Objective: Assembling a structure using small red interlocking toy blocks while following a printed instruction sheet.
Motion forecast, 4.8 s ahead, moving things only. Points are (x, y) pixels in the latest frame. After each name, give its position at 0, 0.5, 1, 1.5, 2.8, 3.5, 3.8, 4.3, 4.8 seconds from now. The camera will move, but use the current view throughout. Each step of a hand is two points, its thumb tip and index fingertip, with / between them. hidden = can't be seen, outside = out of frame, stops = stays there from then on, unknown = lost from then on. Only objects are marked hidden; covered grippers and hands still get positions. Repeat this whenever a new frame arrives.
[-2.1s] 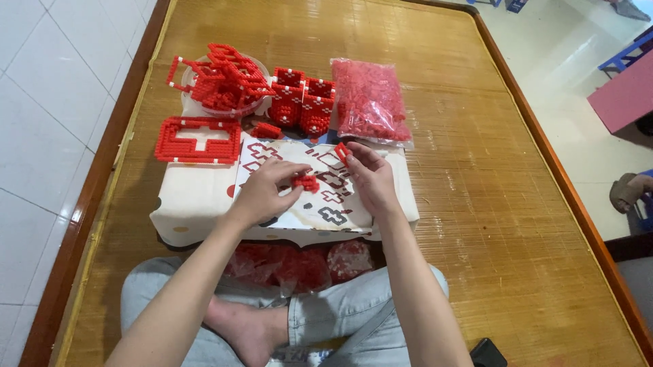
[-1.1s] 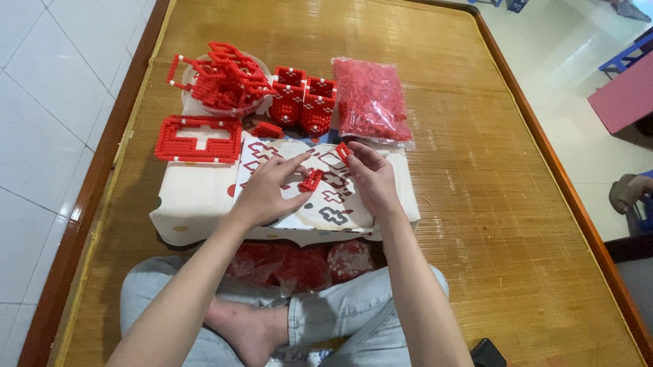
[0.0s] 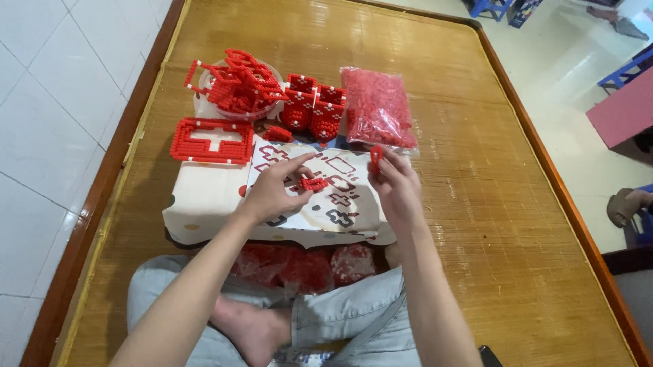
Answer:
larger red block assembly: (314, 185) (307, 160) (300, 180) (289, 192) (250, 174) (247, 170) (245, 174) (240, 177) (237, 180)
small red block frame: (375, 160) (396, 247) hidden hidden (440, 204) hidden hidden hidden (449, 231)
printed instruction sheet: (309, 193) (309, 193) (316, 205) (313, 208) (294, 187) (294, 192) (294, 195) (294, 200) (293, 204)
left hand: (310, 196)/(313, 155) (307, 174)/(294, 129) (305, 188)/(304, 163) (292, 203)/(286, 182) (239, 181)/(234, 158) (234, 176)/(229, 161) (232, 179)/(229, 164) (229, 182)/(230, 164) (225, 186)/(225, 174)
right hand: (380, 161)/(381, 148) (398, 238)/(386, 227) (370, 240)/(363, 241) (369, 229)/(360, 239) (476, 178)/(410, 174) (410, 185)/(398, 209) (412, 190)/(400, 212) (416, 197)/(397, 214) (417, 202)/(421, 239)

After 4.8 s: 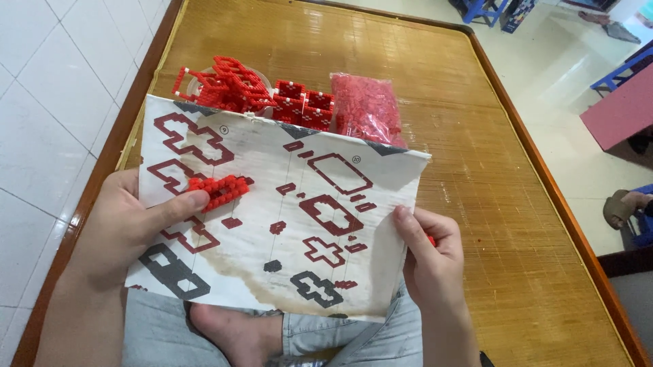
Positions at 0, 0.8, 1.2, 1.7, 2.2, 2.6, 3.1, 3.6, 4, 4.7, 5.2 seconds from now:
small red block frame: (432, 241) (427, 237) (423, 235) (417, 233) (401, 241) (403, 246) (405, 256) (406, 264) (407, 266) (398, 284) (388, 289)
left hand: (207, 197)/(207, 184) (207, 195)/(212, 185) (209, 196)/(212, 186) (211, 199)/(211, 190) (212, 200)/(211, 198) (210, 200)/(212, 193) (205, 202)/(206, 195) (202, 201)/(203, 184) (207, 200)/(210, 189) (203, 199)/(208, 187) (203, 199)/(205, 185)
right hand: (400, 211)/(404, 248) (407, 213)/(412, 249) (435, 216)/(450, 180) (408, 232)/(414, 192) (391, 243)/(397, 203) (392, 248)/(399, 205) (394, 259)/(398, 215) (395, 265)/(392, 216) (393, 272)/(389, 214) (388, 289)/(376, 237) (379, 294)/(357, 248)

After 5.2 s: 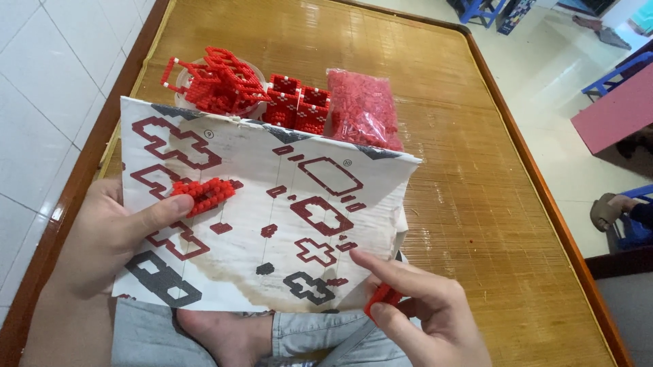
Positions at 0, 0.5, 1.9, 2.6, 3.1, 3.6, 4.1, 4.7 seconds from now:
larger red block assembly: (204, 195) (209, 196) (285, 194) (289, 196) (291, 192) (300, 203) (304, 225) (307, 230)
small red block frame: (383, 299) (406, 285) (369, 221) (372, 214) (351, 208) (329, 209) (321, 225) (319, 227)
printed instruction sheet: (264, 214) (267, 215) (310, 209) (308, 206) (302, 201) stops
left hand: (190, 200)/(193, 185) (194, 202)/(198, 183) (283, 197)/(246, 166) (281, 199)/(285, 177) (285, 193)/(291, 183) (295, 207)/(300, 194) (307, 240)/(306, 210) (308, 252)/(302, 222)
right hand: (373, 304)/(351, 255) (395, 293)/(383, 230) (370, 217)/(373, 204) (363, 214)/(370, 194) (343, 209)/(350, 195) (328, 217)/(333, 198) (324, 226)/(331, 212) (322, 230)/(329, 221)

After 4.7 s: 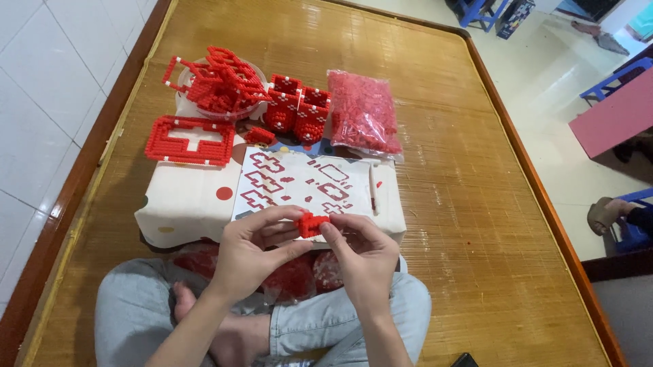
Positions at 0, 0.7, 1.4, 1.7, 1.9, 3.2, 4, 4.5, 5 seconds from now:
larger red block assembly: (308, 225) (314, 235) (314, 239) (316, 245) (316, 247) (320, 239) (314, 247) (313, 222) (299, 185)
small red block frame: (320, 223) (319, 243) (318, 245) (318, 251) (318, 253) hidden hidden hidden hidden
left hand: (309, 247)/(304, 217) (302, 253)/(303, 224) (308, 250)/(308, 232) (312, 258)/(309, 236) (311, 258)/(308, 236) (315, 250)/(320, 232) (314, 255)/(317, 237) (307, 232)/(317, 209) (295, 194)/(294, 171)
right hand: (323, 226)/(330, 217) (324, 247)/(329, 230) (322, 250)/(324, 231) (321, 254)/(328, 238) (320, 257)/(326, 239) (340, 226)/(326, 226) (329, 250)/(325, 235) (319, 228)/(323, 212) (366, 195)/(383, 185)

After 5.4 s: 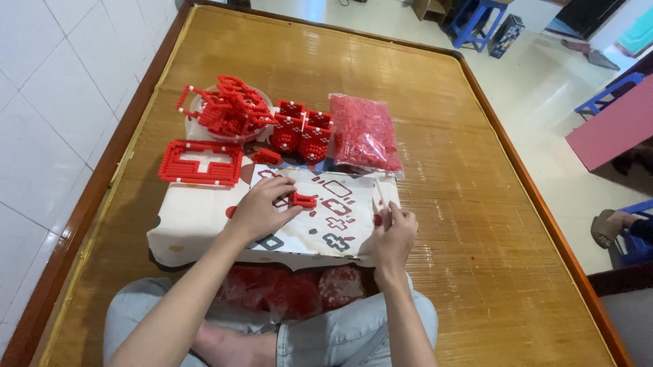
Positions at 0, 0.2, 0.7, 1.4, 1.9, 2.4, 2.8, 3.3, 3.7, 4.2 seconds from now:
small white toy hammer: (383, 195) (390, 187) (331, 195) (322, 199) (322, 202) (318, 204) (303, 205) (319, 202) stops
right hand: (383, 214)/(390, 203) (395, 212)/(395, 207) (334, 219)/(335, 204) (327, 228)/(325, 221) (324, 229)/(325, 220) (320, 231)/(319, 229) (312, 228)/(311, 222) (320, 222)/(321, 217) (324, 225)/(325, 221) (326, 230)/(325, 223)

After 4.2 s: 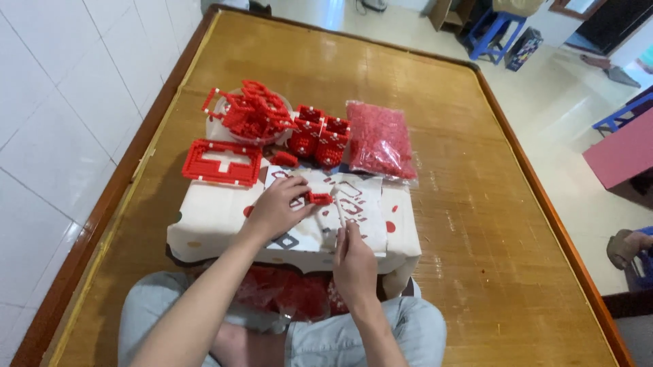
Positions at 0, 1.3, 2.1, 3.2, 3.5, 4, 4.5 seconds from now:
larger red block assembly: (319, 199) (342, 177) (348, 177) (340, 172) stops
small white toy hammer: (340, 208) (369, 199) (349, 206) (364, 212) (366, 208) (370, 207) (366, 224)
left hand: (321, 208)/(312, 189) (345, 197)/(334, 169) (340, 187)/(341, 162) (321, 195)/(334, 159) (328, 194)/(337, 161) stops
right hand: (340, 233)/(339, 227) (372, 239)/(364, 230) (357, 252)/(355, 232) (363, 252)/(355, 252) (366, 252)/(356, 249) (362, 254)/(353, 246) (360, 274)/(349, 258)

